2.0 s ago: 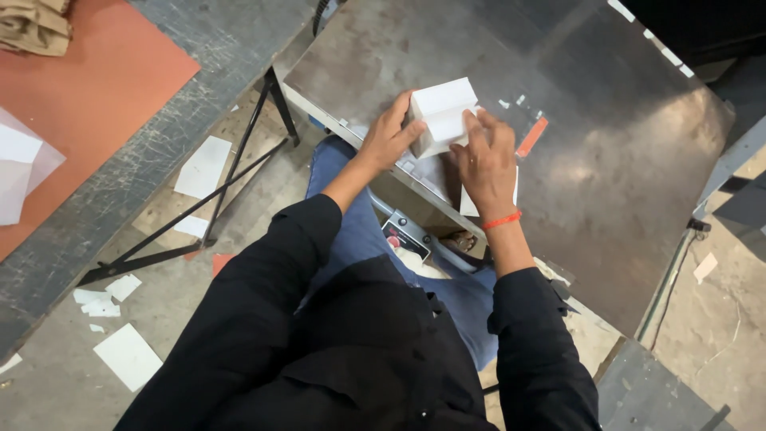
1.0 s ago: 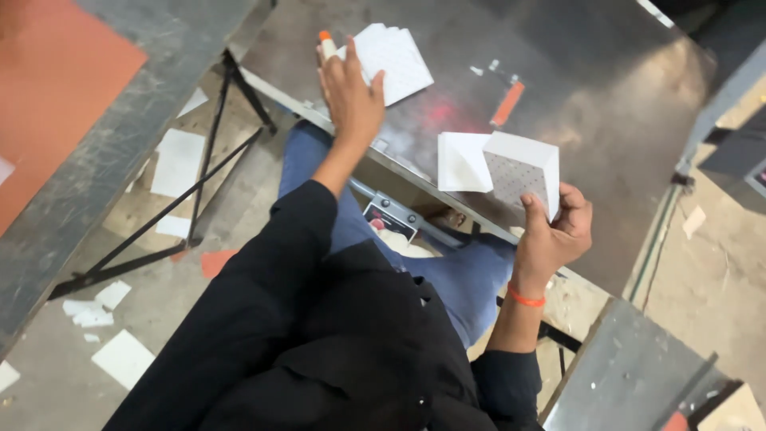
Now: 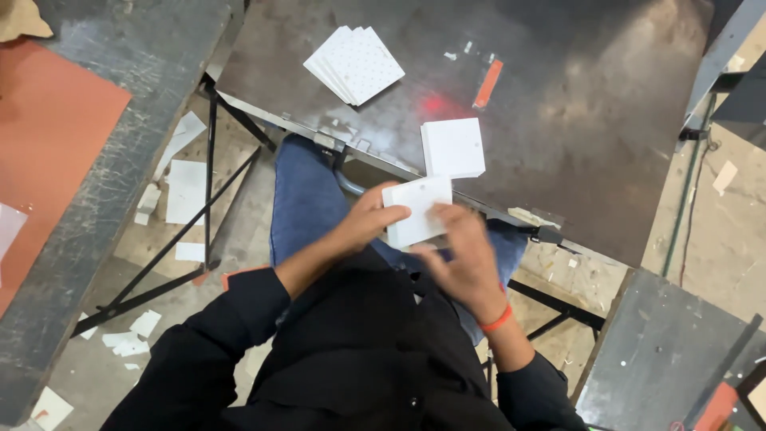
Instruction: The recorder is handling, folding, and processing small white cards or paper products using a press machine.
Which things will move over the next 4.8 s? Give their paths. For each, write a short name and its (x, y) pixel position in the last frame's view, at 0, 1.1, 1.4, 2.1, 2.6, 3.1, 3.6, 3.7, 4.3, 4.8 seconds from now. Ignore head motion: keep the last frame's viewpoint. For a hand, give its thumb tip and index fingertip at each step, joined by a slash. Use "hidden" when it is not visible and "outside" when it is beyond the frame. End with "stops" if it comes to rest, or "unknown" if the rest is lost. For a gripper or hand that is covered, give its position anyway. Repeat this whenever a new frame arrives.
stack of white punched cards: (418, 211) (478, 195) (486, 158) (489, 151) (487, 145) (499, 135) (480, 150) (482, 142) (483, 140) (482, 133)
small stack of white cards: (452, 148) (488, 190) hidden hidden hidden hidden hidden hidden hidden hidden
left hand: (406, 207)/(415, 195) (475, 186)/(468, 144) (465, 175)/(483, 106) (460, 166)/(466, 118) (475, 167)/(466, 103) (480, 159)/(485, 104) (471, 170)/(452, 96) (468, 165)/(456, 98) (471, 153)/(457, 100) (454, 154)/(454, 110)
right hand: (416, 249)/(428, 217) (479, 203)/(480, 188) (493, 184)/(514, 142) (487, 176)/(513, 144) (486, 165)/(512, 137) (490, 161)/(520, 126) (483, 165)/(512, 133) (486, 164)/(508, 132) (487, 160)/(516, 129) (484, 163)/(506, 136)

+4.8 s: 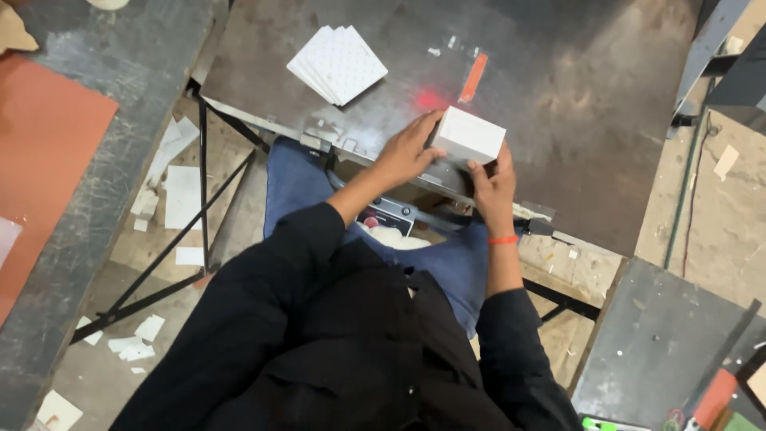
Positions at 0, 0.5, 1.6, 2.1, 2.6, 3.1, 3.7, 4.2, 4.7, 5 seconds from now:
stack of white punched cards: (468, 136) (458, 173) (466, 191) (466, 161) (470, 148) (474, 147) (625, 268) (630, 312) (643, 341) (643, 341)
left hand: (442, 158)/(440, 116) (442, 175)/(430, 146) (450, 197)/(453, 157) (451, 169)/(455, 126) (459, 150)/(449, 109) (457, 147)/(452, 111) (469, 162)/(480, 142) (460, 150)/(468, 147) (447, 193)/(453, 195) (321, 48)/(305, 31)
right hand: (472, 167)/(493, 139) (464, 196)/(463, 185) (478, 207)/(493, 178) (474, 173)/(502, 130) (491, 163)/(501, 134) (494, 162)/(499, 133) (610, 294)/(602, 284) (633, 334)/(622, 329) (638, 295)/(652, 300) (433, 149)/(437, 135)

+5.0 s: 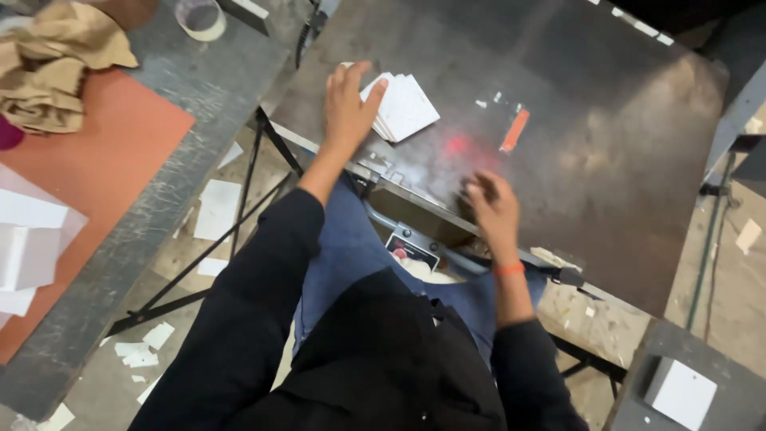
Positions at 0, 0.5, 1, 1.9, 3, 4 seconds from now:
stack of dotted white cards: (401, 107) (463, 191) (485, 217) (483, 207) (511, 217) (496, 206)
left hand: (386, 85)/(374, 70) (453, 194)/(436, 165) (472, 224)/(459, 194) (472, 215)/(477, 184) (477, 229)/(508, 222) (482, 217)/(494, 172)
right hand: (476, 186)/(480, 174) (476, 200)/(486, 195) (462, 255)/(496, 218) (502, 224)/(527, 199) (523, 220)/(510, 207) (496, 222)/(519, 197)

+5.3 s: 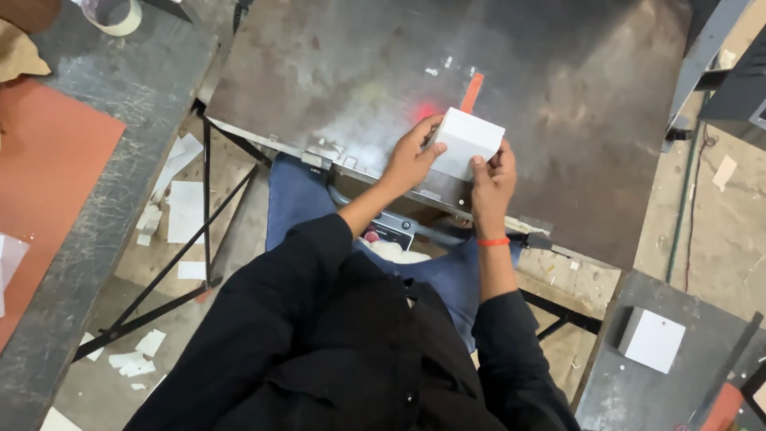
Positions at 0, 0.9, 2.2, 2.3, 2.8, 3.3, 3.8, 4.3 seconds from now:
stack of dotted white cards: (467, 144) (475, 147) (591, 236) (643, 262) (672, 319) (672, 313) (684, 306) (684, 306)
left hand: (446, 148)/(446, 118) (454, 159)/(444, 119) (420, 125)/(429, 113) (422, 126)/(430, 117) (423, 130)/(429, 126) (424, 132)/(429, 128) (415, 135)/(421, 130) (419, 137)/(426, 134)
right hand: (480, 157)/(493, 135) (484, 166)/(496, 140) (594, 265)/(584, 256) (641, 293)/(631, 283) (673, 343)/(661, 335) (668, 334)/(654, 336) (661, 369)/(645, 371) outside

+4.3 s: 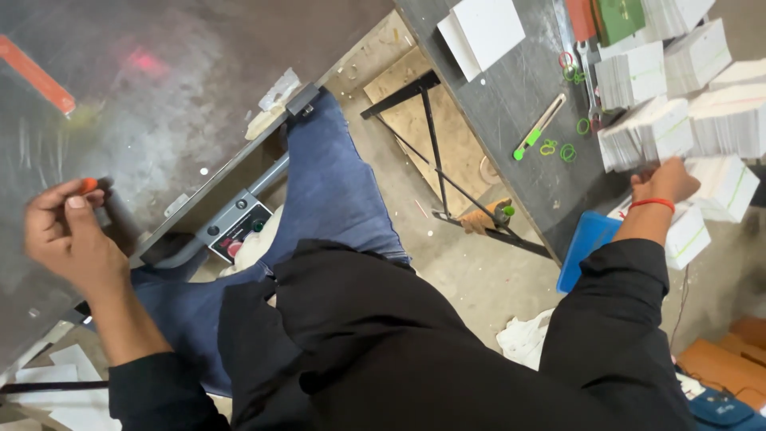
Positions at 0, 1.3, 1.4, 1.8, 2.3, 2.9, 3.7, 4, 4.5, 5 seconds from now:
thick bundle of white cards: (631, 75) (610, 123) (613, 119) (606, 105) (495, 144) (180, 217) (81, 195) (76, 152) (93, 143) (149, 154)
green rubber band: hidden hidden hidden hidden hidden (104, 274) outside outside outside (370, 186)
left hand: (71, 196)/(74, 183) (38, 204)/(49, 196) (40, 192)/(51, 186) (55, 192)/(62, 184) (195, 194)/(203, 182) (171, 229)/(155, 205) (110, 220)/(14, 193) (104, 189)/(17, 155) (124, 174)/(34, 145) (148, 182)/(87, 141)
right hand: (670, 156)/(672, 161) (616, 114)/(647, 116) (613, 118)/(640, 120) (596, 109)/(647, 87) (520, 140)/(516, 127) (182, 210)/(184, 147) (127, 197)/(128, 196) (135, 172)/(141, 168) (130, 168)/(141, 170) (209, 81)/(221, 80)

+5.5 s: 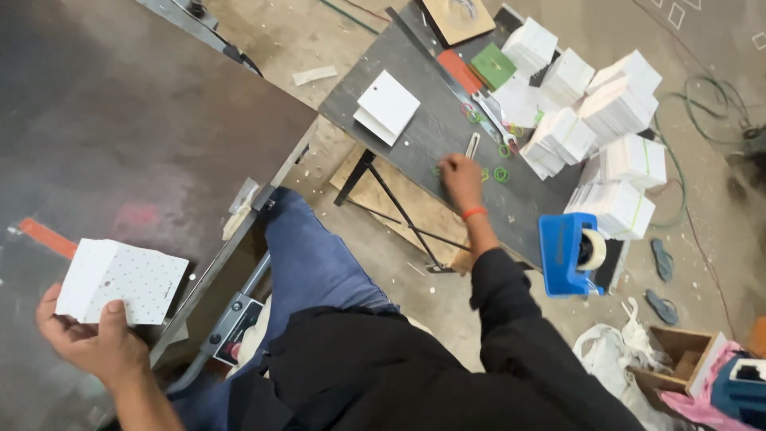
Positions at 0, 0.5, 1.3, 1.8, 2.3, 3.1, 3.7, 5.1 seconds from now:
thick bundle of white cards: (122, 283) (123, 286) (225, 303) (467, 149) (470, 157) (463, 164) (446, 174) hidden
stack of white hole-punched tags: hidden hidden hidden hidden hidden (476, 152) (472, 134) (62, 283)
green utility knife: (472, 148) (485, 150) (455, 123) (455, 123) (455, 123) (455, 123) hidden hidden
green rubber band: (439, 171) (454, 170) (482, 167) hidden hidden hidden hidden hidden
left hand: (115, 303)/(61, 292) (117, 304)/(64, 297) (201, 318)/(172, 299) (107, 271)/(95, 259) (75, 286)/(72, 276) (72, 286)/(74, 278) (70, 288)/(74, 280) (66, 312)/outside
right hand: (442, 165)/(443, 164) (483, 168)/(485, 162) (244, 304)/(233, 276) (475, 149)/(470, 149) (474, 154)/(489, 149) (463, 177)/(478, 137) (476, 155)/(482, 141) (94, 279)/(47, 242)

